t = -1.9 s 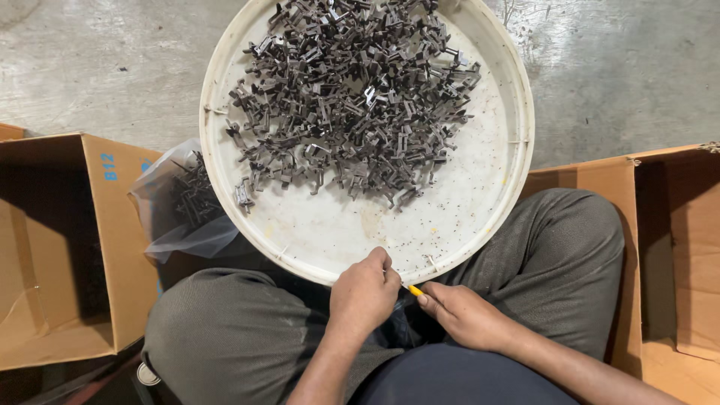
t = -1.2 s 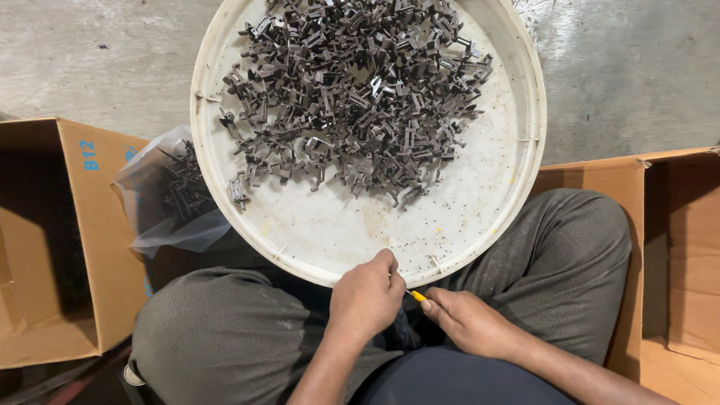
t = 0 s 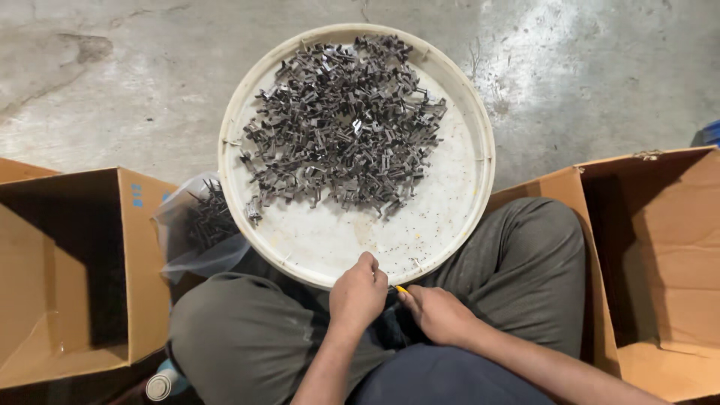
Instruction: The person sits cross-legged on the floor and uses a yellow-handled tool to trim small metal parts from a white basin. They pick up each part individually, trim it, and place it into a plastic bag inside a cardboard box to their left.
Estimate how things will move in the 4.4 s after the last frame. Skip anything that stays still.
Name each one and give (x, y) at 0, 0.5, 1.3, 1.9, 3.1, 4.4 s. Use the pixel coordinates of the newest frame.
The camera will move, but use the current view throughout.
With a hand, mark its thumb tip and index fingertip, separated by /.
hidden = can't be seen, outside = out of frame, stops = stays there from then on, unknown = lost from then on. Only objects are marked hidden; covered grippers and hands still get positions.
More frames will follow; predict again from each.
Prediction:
yellow-handled trimming knife: (403, 291) (436, 271) (433, 260) hidden (427, 244) (423, 243)
small dark metal clip: hidden (399, 290) (394, 278) (362, 248) (369, 246) (371, 252)
left hand: (379, 270)/(373, 270) (388, 277)/(384, 277) (385, 264)/(391, 274) (351, 248)/(358, 246) (358, 246)/(362, 246) (356, 247)/(363, 253)
right hand: (402, 297)/(413, 304) (420, 289)/(415, 279) (407, 273)/(409, 265) (401, 247)/(385, 231) (363, 256)/(401, 251) (370, 257)/(401, 251)

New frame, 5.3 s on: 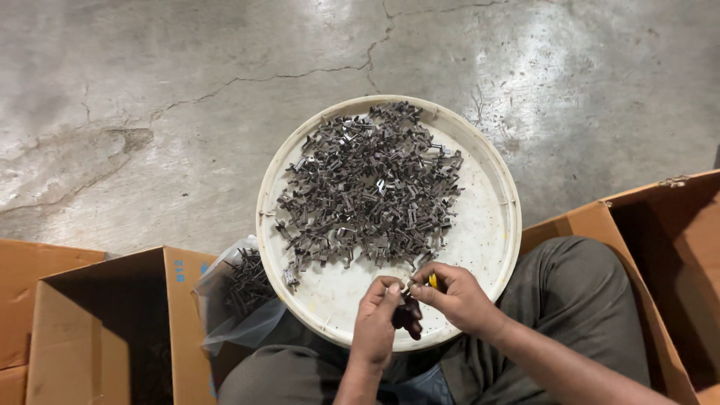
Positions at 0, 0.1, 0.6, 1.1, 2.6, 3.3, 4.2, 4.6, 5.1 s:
yellow-handled trimming knife: (433, 281) (431, 276) (430, 278) (424, 298) (438, 296) (426, 311) (434, 287) stops
small dark metal clip: (406, 289) (406, 286) (415, 288) (405, 303) (404, 304) (409, 311) (412, 287) (417, 290) (419, 291)
right hand: (413, 290)/(413, 285) (415, 284)/(411, 280) (415, 291)/(412, 277) (404, 328)/(426, 301) (421, 287)/(417, 293) (409, 346)/(437, 313) (408, 302)/(442, 294) (409, 304)/(443, 299) (410, 305)/(443, 300)

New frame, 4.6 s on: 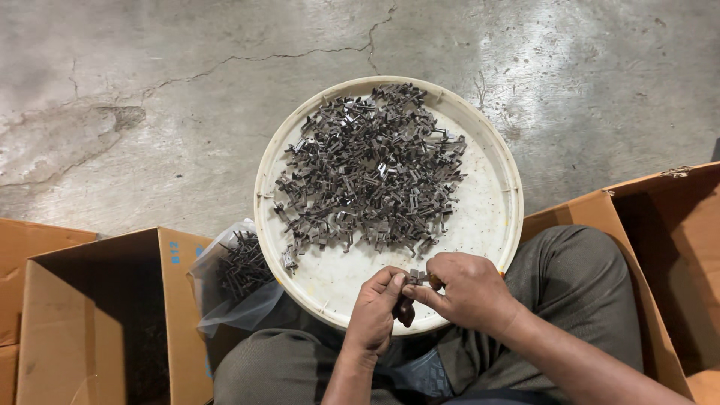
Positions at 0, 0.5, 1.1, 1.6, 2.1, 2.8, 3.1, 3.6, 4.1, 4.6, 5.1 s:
yellow-handled trimming knife: (435, 279) (435, 280) (433, 279) (432, 278) (433, 279) (435, 282) (427, 275) (424, 225) (427, 263) (434, 267) (448, 279)
small dark metal clip: (415, 277) (417, 278) (416, 277) (416, 276) (416, 277) (412, 287) (374, 292) hidden hidden hidden hidden
small dark metal clip: hidden hidden hidden hidden hidden hidden hidden (413, 233) (402, 271) (405, 279) (407, 288)
left hand: (399, 274)/(409, 284) (400, 274)/(409, 286) (399, 274)/(408, 286) (400, 275)/(409, 287) (400, 275)/(409, 287) (396, 272)/(400, 273) (368, 269)/(371, 262) (383, 270)/(384, 265) (393, 266)/(402, 273) (391, 265)/(395, 283) (398, 270)/(401, 289)
right hand: (408, 291)/(442, 286) (409, 292)/(442, 287) (407, 291)/(440, 286) (407, 289)/(438, 285) (408, 290)/(438, 287) (415, 300)/(414, 282) (417, 288)/(404, 259) (410, 237)/(424, 232) (411, 272)/(408, 268) (409, 291)/(428, 268) (409, 296)/(432, 282)

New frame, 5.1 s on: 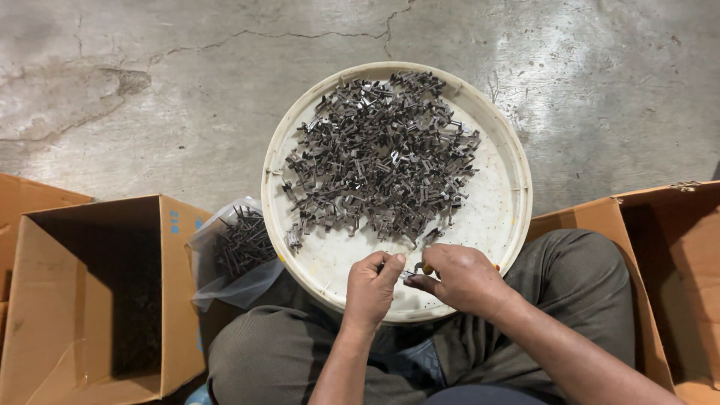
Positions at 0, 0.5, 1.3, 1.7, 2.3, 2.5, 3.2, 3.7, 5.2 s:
yellow-handled trimming knife: (450, 268) (449, 268) (437, 255) (438, 254) (434, 272) (434, 273) (462, 258) (463, 263) (442, 257)
small dark metal clip: (408, 273) (408, 274) (407, 262) (408, 256) (414, 269) (416, 271) (412, 263) stops
left hand: (401, 255)/(402, 274) (402, 256)/(400, 277) (394, 248)/(398, 267) (390, 249)/(401, 253) (401, 263)/(410, 263) (403, 264)/(411, 266) (398, 257)/(406, 267) (401, 259)/(408, 268) (393, 258)/(402, 266)
right hand: (410, 281)/(433, 270) (411, 279)/(433, 272) (414, 271)/(423, 263) (418, 263)/(422, 255) (408, 284)/(436, 277) (409, 286)/(437, 281) (412, 267)/(441, 261) (412, 271)/(443, 270) (419, 270)/(424, 262)

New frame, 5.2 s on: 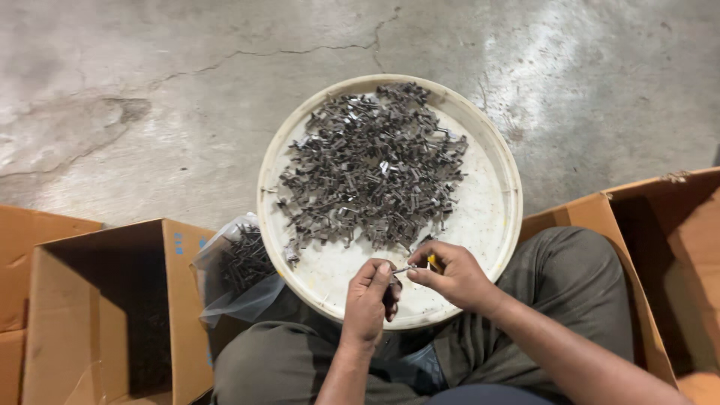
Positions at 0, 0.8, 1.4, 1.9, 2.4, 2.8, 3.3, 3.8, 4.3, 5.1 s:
yellow-handled trimming knife: (433, 261) (453, 285) (455, 283) (451, 279) (453, 276) (437, 268) (434, 288) (435, 291) (435, 294) (437, 301)
small dark metal clip: (402, 269) (414, 285) (420, 291) (422, 289) (427, 289) (413, 291) (417, 300) (419, 301) (421, 301) (421, 307)
left hand: (384, 265)/(394, 273) (411, 295)/(411, 297) (404, 288)/(417, 295) (423, 294)/(422, 280) (426, 292)/(425, 280) (401, 274)/(407, 287) (406, 278)/(410, 291) (409, 278)/(412, 292) (412, 279)/(415, 293) (415, 280)/(415, 294)
right hand: (410, 275)/(416, 267) (430, 283)/(421, 280) (432, 282)/(426, 280) (435, 290)/(426, 287) (436, 293)/(435, 284) (428, 297)/(422, 271) (419, 324)/(438, 291) (421, 324)/(443, 294) (424, 324)/(444, 296) (421, 330)/(447, 303)

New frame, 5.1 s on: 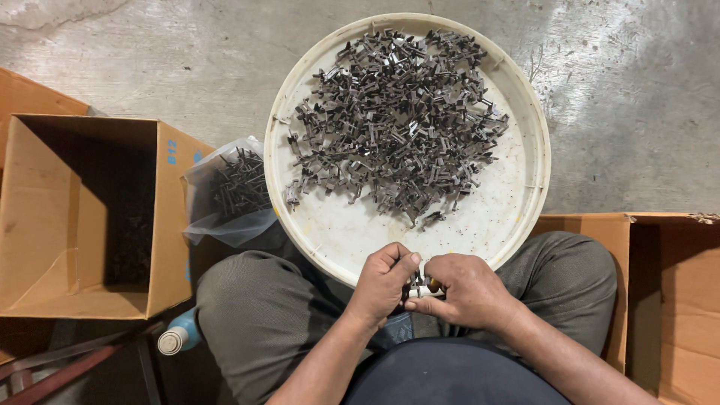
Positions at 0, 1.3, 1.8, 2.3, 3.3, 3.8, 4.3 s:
yellow-handled trimming knife: (433, 283) (436, 281) (435, 284) (448, 270) (460, 273) (452, 264) (443, 268)
small dark metal clip: (415, 285) (415, 281) (414, 283) (420, 276) (424, 269) (423, 266) (418, 275)
left hand: (416, 256)/(413, 270) (406, 259)/(410, 268) (409, 260)/(412, 270) (415, 258)/(416, 270) (412, 260)/(416, 275) (410, 256)/(414, 272) (403, 249)/(406, 257)
right hand: (410, 307)/(442, 287) (413, 320)/(442, 286) (412, 315)/(446, 291) (419, 284)/(444, 270) (417, 282)/(452, 283) (427, 281)/(429, 266) (425, 282)/(425, 273)

